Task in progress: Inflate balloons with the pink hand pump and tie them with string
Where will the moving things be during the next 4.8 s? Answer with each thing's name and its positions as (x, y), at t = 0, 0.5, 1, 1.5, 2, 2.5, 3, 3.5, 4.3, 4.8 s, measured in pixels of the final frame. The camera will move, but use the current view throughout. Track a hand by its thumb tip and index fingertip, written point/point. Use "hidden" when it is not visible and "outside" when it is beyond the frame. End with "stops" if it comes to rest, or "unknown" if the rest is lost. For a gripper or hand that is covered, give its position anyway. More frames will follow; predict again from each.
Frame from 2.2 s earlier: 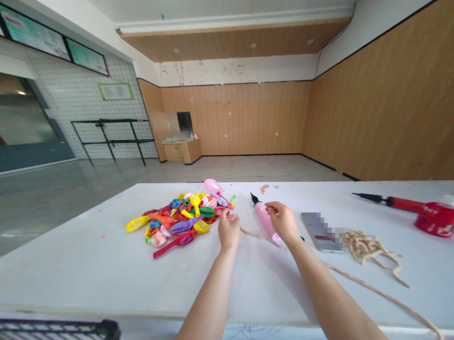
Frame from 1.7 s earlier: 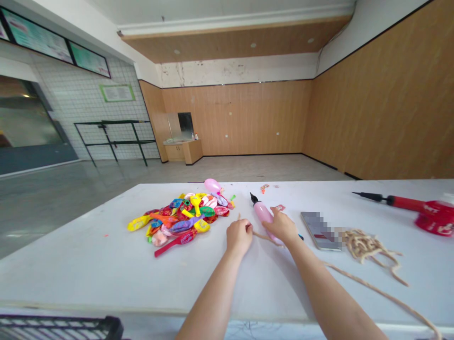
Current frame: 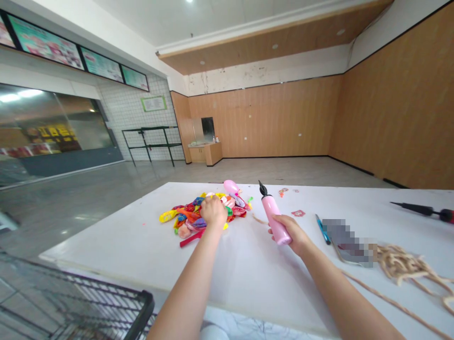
pink hand pump: (274, 216) (274, 215) (272, 220) (270, 220) (283, 255) (279, 251) (275, 247) (272, 247) (272, 253) (276, 256)
yellow balloon: (217, 197) (218, 192) (245, 211) (243, 215) (241, 211) (247, 209) (245, 207) (243, 206) (239, 205) (240, 201)
left hand: (223, 204)/(220, 202) (218, 190)/(221, 190) (248, 214)/(247, 208) (244, 211)/(246, 210) (240, 208)/(243, 204) (246, 207)/(248, 206) (248, 206)/(253, 206) (246, 205)/(253, 208) (242, 203)/(247, 206) (244, 204)/(247, 203)
right hand: (272, 216)/(273, 218) (273, 215)/(274, 217) (270, 222)/(272, 220) (272, 231)/(271, 216) (292, 272)/(287, 250) (287, 266)/(282, 247) (281, 260)/(280, 242) (276, 260)/(275, 241) (277, 267)/(274, 260) (278, 268)/(273, 260)

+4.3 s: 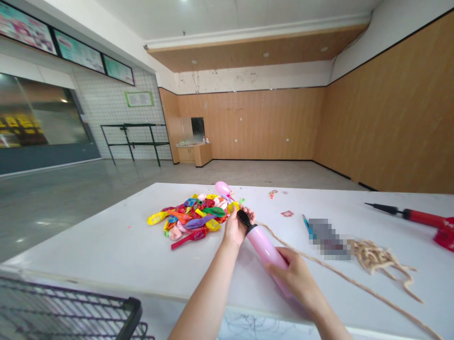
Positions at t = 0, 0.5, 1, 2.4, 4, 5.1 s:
pink hand pump: (266, 251) (270, 254) (270, 253) (255, 232) (254, 230) (253, 234)
yellow balloon: (233, 207) (234, 203) (233, 204) hidden (223, 191) (223, 188)
right hand: (270, 265)/(267, 259) (271, 265)/(266, 258) (271, 265)/(268, 259) (261, 248)/(264, 232) (260, 246)/(262, 228) (261, 252)/(263, 240)

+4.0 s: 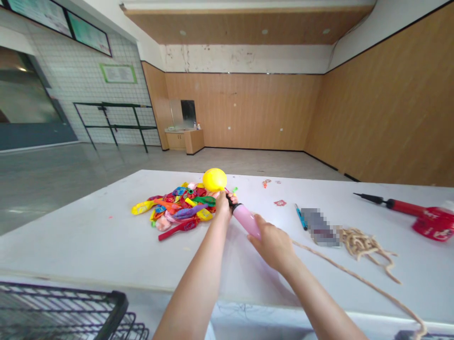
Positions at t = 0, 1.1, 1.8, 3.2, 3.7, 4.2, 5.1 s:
pink hand pump: (247, 221) (246, 225) (241, 221) (258, 235) (249, 233) (245, 221) (238, 219)
right hand: (253, 237)/(256, 218) (254, 243)/(255, 231) (245, 235)/(249, 214) (262, 246)/(264, 227) (256, 251)/(258, 224) (249, 235)/(253, 217) (241, 234)/(246, 216)

